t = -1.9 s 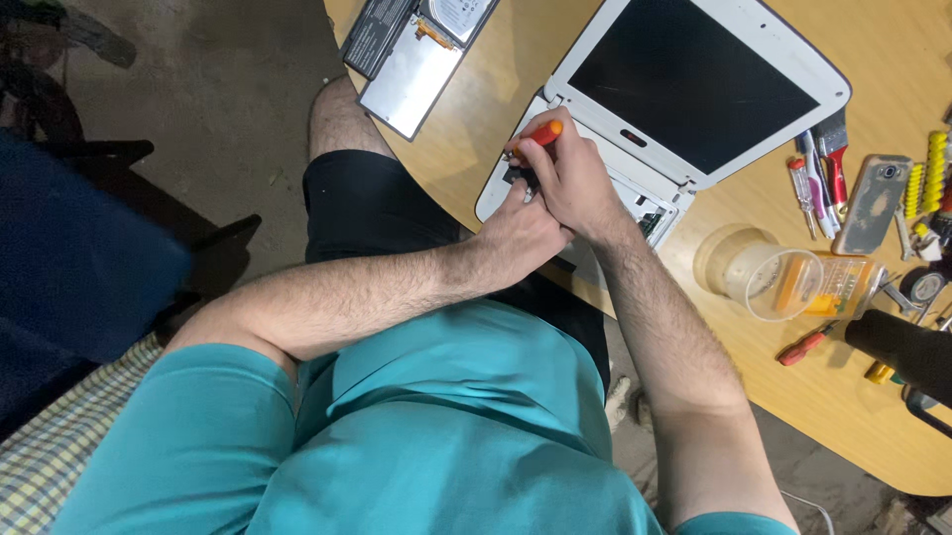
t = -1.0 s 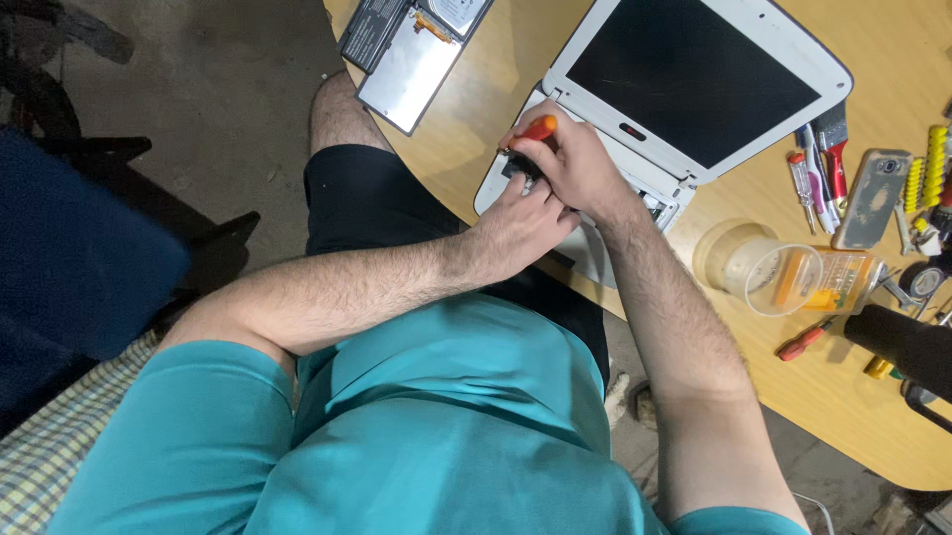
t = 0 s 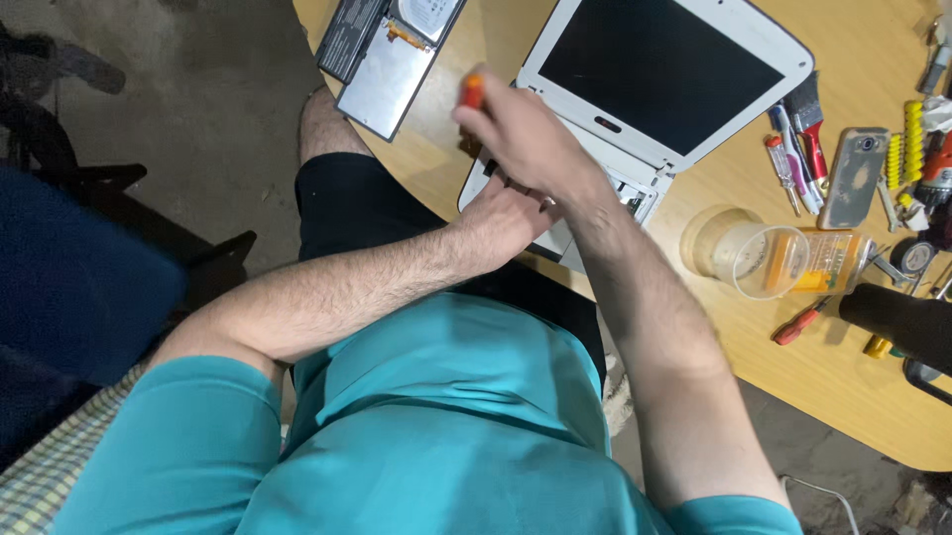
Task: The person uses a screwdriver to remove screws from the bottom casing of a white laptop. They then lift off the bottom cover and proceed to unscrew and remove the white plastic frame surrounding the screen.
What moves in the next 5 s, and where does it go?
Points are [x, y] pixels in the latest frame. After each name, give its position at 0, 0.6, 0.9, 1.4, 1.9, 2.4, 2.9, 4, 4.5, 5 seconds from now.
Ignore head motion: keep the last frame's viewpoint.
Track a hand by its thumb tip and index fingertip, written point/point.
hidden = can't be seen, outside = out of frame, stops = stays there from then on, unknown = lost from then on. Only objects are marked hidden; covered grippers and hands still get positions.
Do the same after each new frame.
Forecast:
orange-red handled screwdriver: [472, 101] [688, 216] [674, 216] stops
small white laptop: [613, 123] [643, 129] stops
white plastic palmrest cover: [613, 190] [576, 196] [581, 197] [572, 193] [572, 199] [577, 200] [583, 201] [591, 195] [590, 183] [578, 216]
left hand: [510, 222]/[564, 202] [516, 247]/[554, 214] [523, 244]/[556, 214] [520, 243]/[558, 214] [518, 239]/[550, 223] [523, 258]/[556, 220] [531, 258]/[562, 224] [494, 173]/[510, 164] [493, 202]/[501, 172] [493, 196]/[504, 175]
right hand: [456, 114]/[463, 108] [668, 225]/[704, 198] [583, 254]/[617, 211] [546, 259]/[576, 218] [550, 271]/[574, 219] [538, 275]/[573, 213] [656, 256]/[660, 241] [655, 252]/[662, 239] [642, 251]/[657, 219] [633, 253]/[642, 231]

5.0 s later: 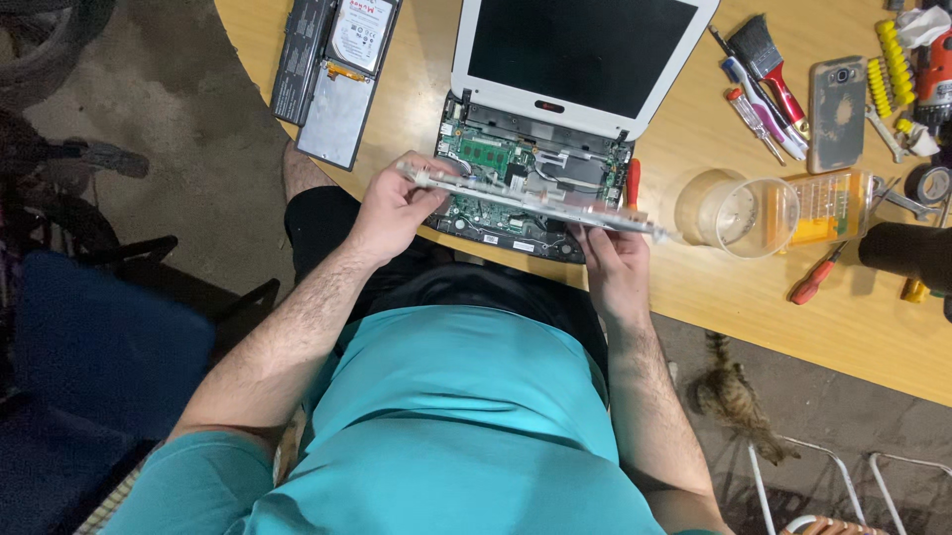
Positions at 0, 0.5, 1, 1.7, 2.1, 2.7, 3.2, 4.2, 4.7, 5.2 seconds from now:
orange-red handled screwdriver: [632, 186] [632, 186] [632, 186] [632, 186] [632, 186] [632, 186] [632, 186] [639, 169] [635, 197] [627, 210]
small white laptop: [549, 111] [549, 111] [549, 111] [549, 111] [584, 86] [543, 130] [536, 133] [551, 120] [544, 143] [543, 163]
white plastic palmrest cover: [530, 202] [502, 241] [539, 166] [543, 173] [533, 183] [779, 81] [682, 19] [580, 15] stops
left hand: [441, 198]/[446, 176] [463, 195]/[451, 161] [444, 207]/[443, 188] [399, 138]/[431, 130] [478, 114]/[480, 62] [424, 137]/[436, 97] [426, 142]/[432, 100] [431, 107]/[441, 104] [426, 105]/[443, 110] [441, 114]/[452, 89]
right hand: [592, 229]/[597, 205] [575, 243]/[583, 237] [574, 236]/[591, 213] [602, 216]/[609, 194] [608, 219]/[608, 194] [787, 181]/[792, 154] [729, 95]/[725, 89] [639, 163]/[658, 163] [616, 218]/[631, 200] [610, 215]/[619, 215]

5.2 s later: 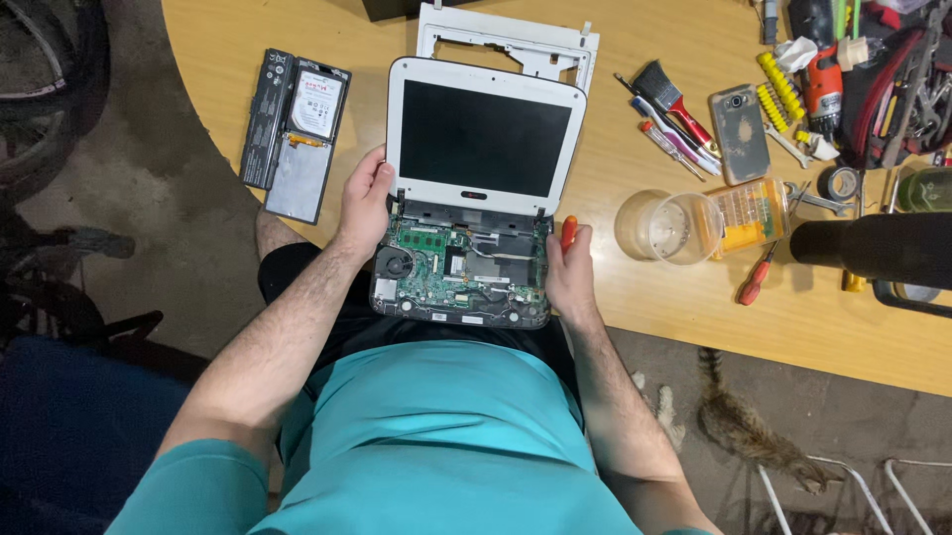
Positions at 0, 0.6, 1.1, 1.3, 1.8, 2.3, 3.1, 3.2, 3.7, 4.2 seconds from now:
orange-red handled screwdriver: [568, 235] [582, 292] [573, 297] [597, 270] [450, 227] [433, 237] [397, 223] [393, 221] [372, 213] [449, 211]
small white laptop: [473, 198] [481, 261] stops
left hand: [389, 167]/[396, 146] [400, 230]/[413, 206] [405, 241]/[417, 214] [403, 247]/[403, 213] [411, 267]/[401, 209] [419, 269]/[405, 206] [418, 267]/[403, 205] [418, 267]/[403, 205] [417, 264]/[400, 202] [402, 249]/[403, 200]
right hand: [554, 241]/[563, 240] [566, 309]/[560, 276] [561, 306]/[555, 285] [578, 272]/[580, 283] [446, 236]/[455, 205] [434, 248]/[430, 217] [408, 238]/[428, 240] [408, 241]/[422, 240] [406, 254]/[421, 251] [472, 212]/[479, 203]

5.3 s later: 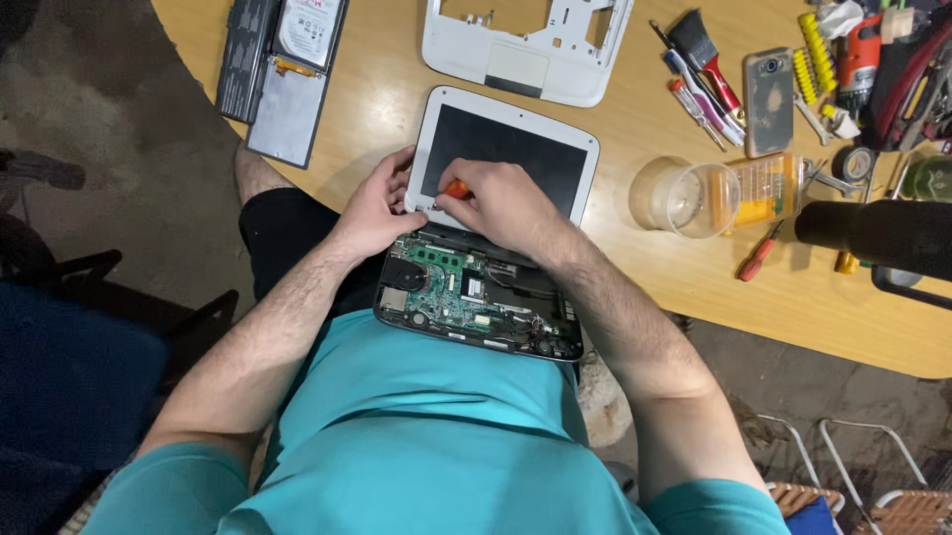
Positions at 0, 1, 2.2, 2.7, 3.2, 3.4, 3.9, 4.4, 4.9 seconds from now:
left hand: [427, 222]/[413, 148] [425, 221]/[411, 149] [426, 218]/[406, 135] [425, 220]/[424, 181] stops
right hand: [439, 199]/[442, 192] [439, 205]/[440, 195] [427, 200]/[425, 180] [420, 207]/[421, 195] [430, 199]/[427, 186] [412, 212]/[415, 189] [424, 195]/[431, 187] [419, 208]/[414, 195] [440, 208]/[432, 192]

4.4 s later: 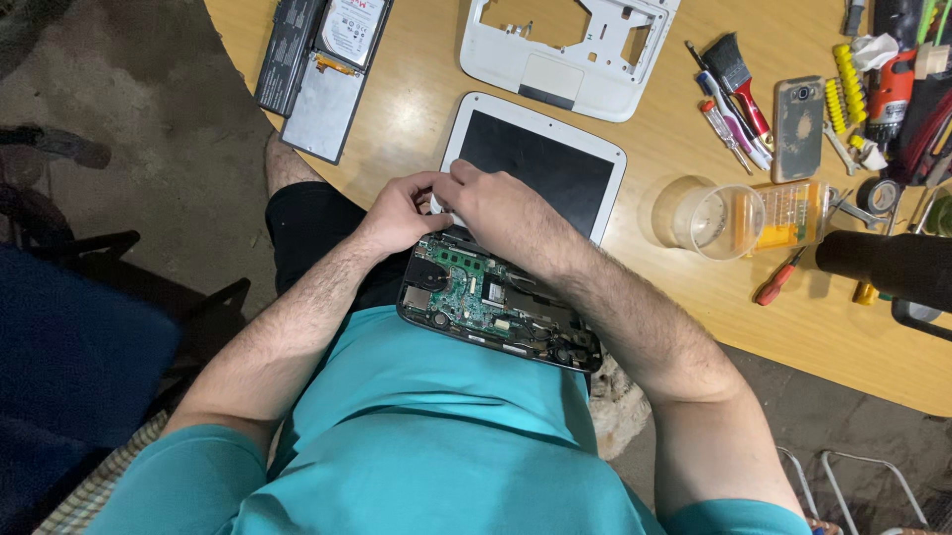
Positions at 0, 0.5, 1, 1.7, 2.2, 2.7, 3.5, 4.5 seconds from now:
orange-red handled screwdriver: hidden [469, 202] [522, 199] [538, 207] [540, 196] [549, 209] [652, 215] [521, 130]
left hand: [449, 221]/[453, 185] [447, 223]/[454, 181] [451, 222]/[455, 182] [493, 201]/[499, 195] [500, 202]/[508, 201] [504, 213]/[504, 216] [449, 167]/[444, 143] [455, 111]/[459, 108]
right hand: [449, 209]/[445, 196] [468, 210]/[462, 194] [512, 203]/[512, 190] [536, 202]/[525, 194] [510, 204]/[506, 201] [512, 215]/[519, 217] [648, 210]/[641, 227] [499, 135]/[511, 121]

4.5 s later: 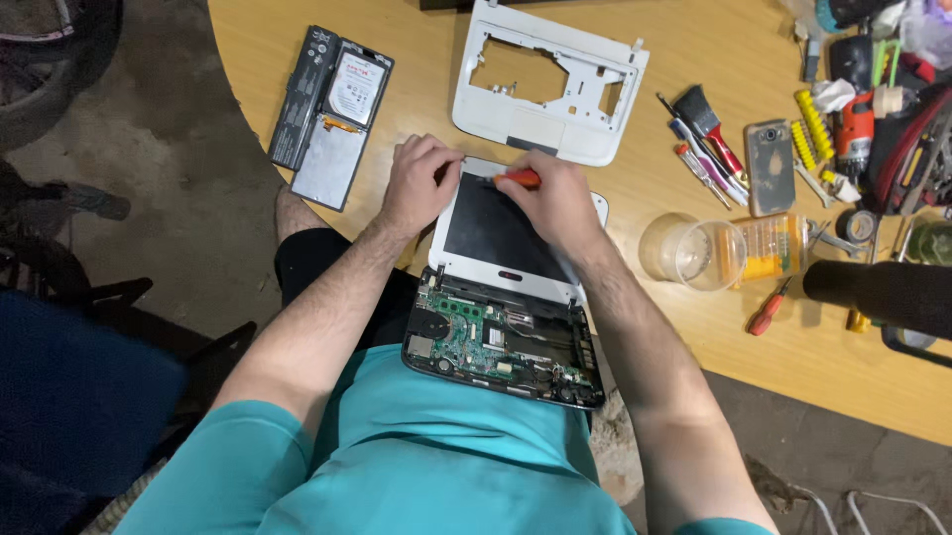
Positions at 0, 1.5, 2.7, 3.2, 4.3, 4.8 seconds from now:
right hand: [500, 184]/[510, 170] [469, 145]/[473, 139] [466, 143]/[467, 136] [465, 158]/[449, 146] [474, 151]/[467, 141] [467, 166]/[441, 139]

